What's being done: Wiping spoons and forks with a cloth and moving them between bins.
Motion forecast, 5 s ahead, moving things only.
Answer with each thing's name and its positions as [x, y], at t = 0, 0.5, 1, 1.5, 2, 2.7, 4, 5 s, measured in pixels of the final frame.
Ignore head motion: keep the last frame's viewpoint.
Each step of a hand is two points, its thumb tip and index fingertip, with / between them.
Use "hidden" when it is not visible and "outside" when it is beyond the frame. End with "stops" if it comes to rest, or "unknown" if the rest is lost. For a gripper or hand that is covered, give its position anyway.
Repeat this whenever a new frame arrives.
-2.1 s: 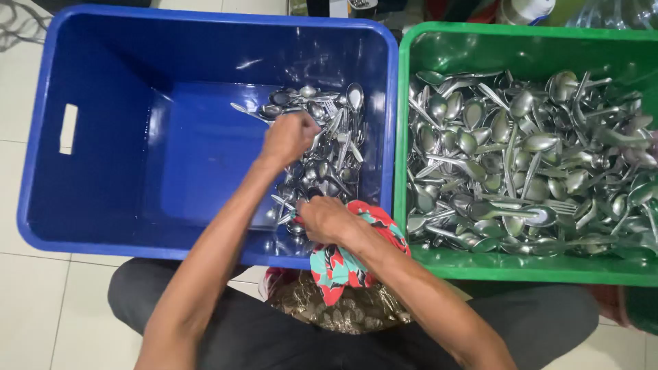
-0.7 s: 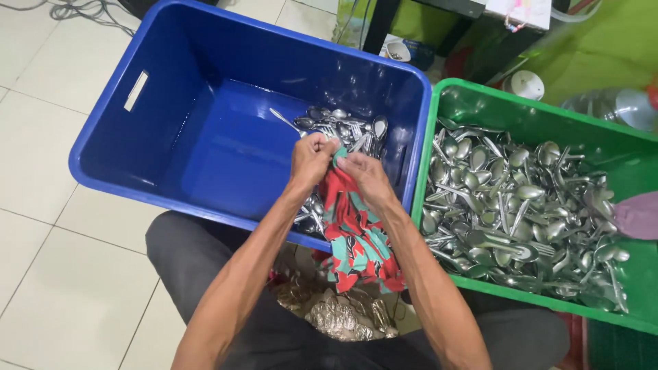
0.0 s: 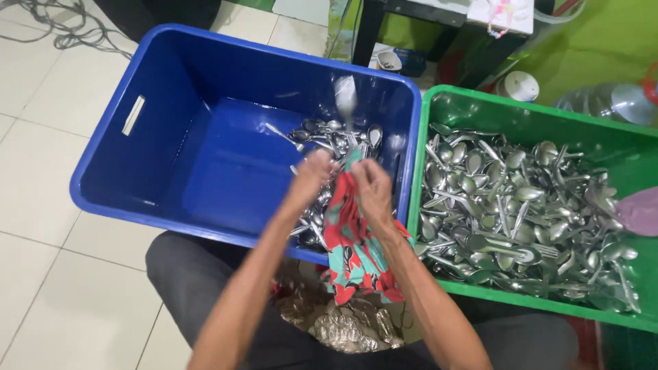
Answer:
steel fork: [349, 118] [365, 113] [309, 133] [328, 189] [317, 185] [327, 183] [335, 187] [326, 190]
left hand: [317, 156]/[326, 159] [351, 201]/[347, 198] [299, 148]/[314, 152] [321, 195]/[327, 207] [313, 195]/[325, 198] [321, 198]/[324, 195] [333, 194]/[333, 196] [328, 177]/[317, 175]
right hand: [353, 166]/[349, 175] [366, 160]/[358, 169] [348, 166]/[351, 166] [329, 167]/[337, 176] [319, 176]/[329, 180] [337, 166]/[336, 153] [340, 174]/[339, 163] [357, 169]/[349, 175]

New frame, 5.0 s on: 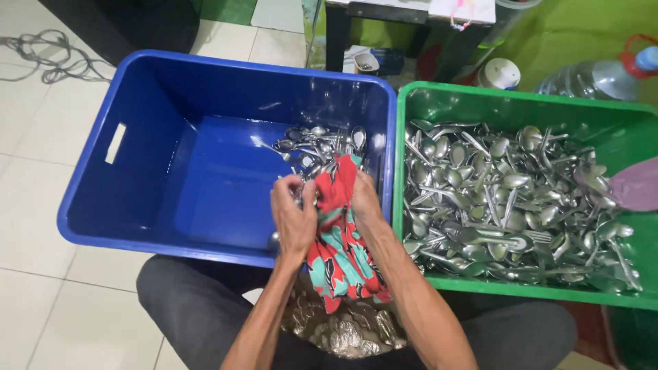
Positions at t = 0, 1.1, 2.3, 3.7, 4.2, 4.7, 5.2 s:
red and teal floral cloth: [341, 236] [334, 247] [343, 243] [341, 227] [344, 228] [352, 230] [339, 258]
steel fork: [314, 195] [294, 161] [322, 183] [310, 177] [322, 196] [335, 217] [303, 218]
left hand: [313, 182]/[302, 181] [279, 131]/[308, 144] [319, 190]/[320, 188] [300, 181]/[316, 198] [305, 206]/[322, 204] [349, 218]/[337, 209] [290, 180]/[310, 179]
right hand: [344, 170]/[336, 177] [321, 191]/[323, 204] [333, 167]/[330, 203] [349, 168]/[335, 174] [371, 166]/[365, 174] [360, 172]/[347, 189] [297, 219]/[308, 229]

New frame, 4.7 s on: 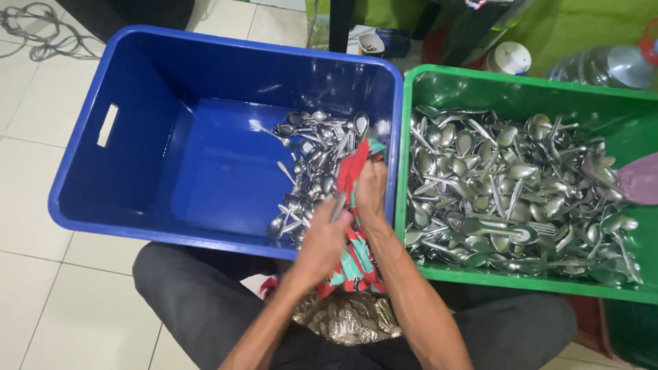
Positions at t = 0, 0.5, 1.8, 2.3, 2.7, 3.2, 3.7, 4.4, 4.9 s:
red and teal floral cloth: [355, 221] [342, 250] [342, 248] [340, 252] [334, 244] [342, 218] [328, 238] [336, 235] [337, 230]
steel fork: [338, 208] [306, 208] hidden hidden hidden hidden hidden hidden hidden
steel spoon: hidden hidden hidden hidden [265, 123] [261, 165] [285, 149] [306, 158] [339, 104]
left hand: [353, 209]/[340, 199] [294, 169]/[314, 169] [332, 181]/[312, 173] [310, 167]/[311, 169] [252, 116]/[246, 117] [238, 132]/[232, 134] [271, 115]/[267, 116] [301, 132]/[299, 135] [320, 173]/[321, 167]
right hand: [365, 162]/[350, 179] [300, 209]/[310, 219] [294, 232]/[304, 240] [295, 231]/[304, 234] [310, 197]/[311, 213] [332, 174]/[320, 170] [296, 180]/[300, 195] [316, 173]/[309, 182] [344, 159]/[334, 165]

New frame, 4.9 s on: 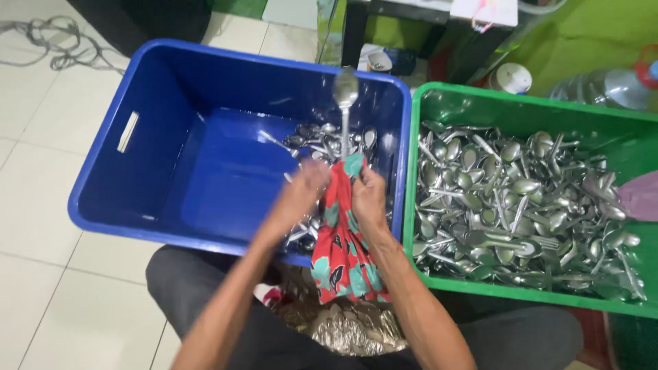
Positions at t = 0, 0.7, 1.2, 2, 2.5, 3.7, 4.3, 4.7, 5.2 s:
red and teal floral cloth: [342, 236] [336, 247] [338, 239] [340, 227] [341, 237] [349, 231] [331, 250] [327, 245] [334, 234]
steel spoon: [345, 113] [291, 125] [315, 190] [309, 193] [325, 170] [336, 177] [311, 174] [270, 166] [258, 183]
left hand: [326, 180]/[326, 174] [298, 146]/[321, 147] [310, 195]/[321, 208] [302, 195]/[318, 194] [317, 202]/[325, 195] [325, 198]/[336, 209] [314, 152]/[321, 175] [246, 118]/[274, 142] [234, 129]/[267, 136]
right hand: [349, 167]/[339, 172] [324, 185]/[317, 193] [329, 171]/[329, 160] [361, 167]/[349, 171] [326, 174]/[325, 164] [360, 167]/[349, 173] [317, 196]/[320, 209] [307, 198]/[297, 212] [349, 173]/[334, 181]

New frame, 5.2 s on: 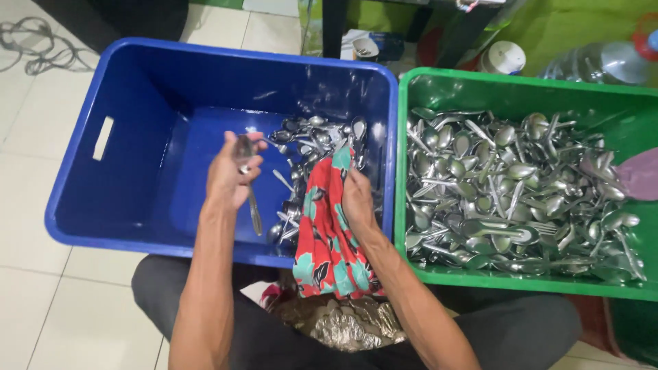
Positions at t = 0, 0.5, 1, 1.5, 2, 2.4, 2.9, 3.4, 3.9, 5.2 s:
red and teal floral cloth: [331, 231] [325, 252] [331, 266] [329, 264] [330, 261] [328, 269] [327, 266] [329, 264] [328, 267] [453, 327]
steel spoon: [250, 183] [265, 170] hidden hidden hidden hidden hidden hidden hidden hidden
small heap of wet cutlery: [311, 154] [311, 154] [311, 154] [311, 154] [335, 139] [346, 142] [346, 138] [329, 164] [341, 155] [311, 168]
left hand: [222, 128]/[257, 134] [230, 128]/[243, 132] [380, 63]/[384, 45] [293, 119]/[288, 105] [305, 136]/[292, 126] [332, 159]/[323, 137] [311, 161]/[313, 158] [287, 187]/[273, 174] [329, 200]/[316, 197] [293, 191]/[294, 177]
right hand: [342, 169]/[328, 177] [298, 216]/[294, 223] [302, 237]/[311, 239] [299, 239]/[310, 244] [305, 241]/[308, 240] [304, 250]/[303, 249] [302, 248]/[306, 251] [302, 249]/[304, 248] [303, 249]/[304, 250] [570, 306]/[557, 299]

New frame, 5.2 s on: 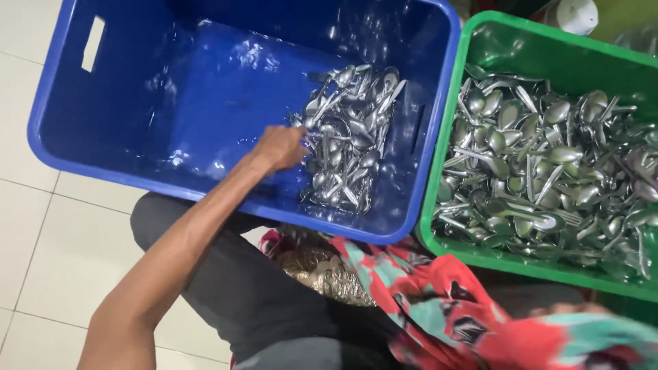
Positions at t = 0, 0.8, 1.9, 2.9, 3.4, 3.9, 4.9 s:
red and teal floral cloth: [442, 308] [391, 214] [375, 205] [367, 209] [373, 212] [371, 199] [365, 218]
steel fork: hidden hidden [299, 64] [346, 154] [354, 162] [325, 134] [356, 91]
left hand: [304, 154]/[306, 138] [299, 175]/[295, 169] [284, 94]/[293, 99] [340, 161]/[351, 170] [344, 169]/[354, 180] [320, 160]/[334, 166] [345, 124]/[354, 127]
right hand: [563, 307]/[552, 298] [417, 155]/[400, 159] [392, 121]/[379, 140] [350, 128]/[360, 124] [359, 118]/[373, 136] [387, 127]/[378, 116] [360, 141]/[348, 129]

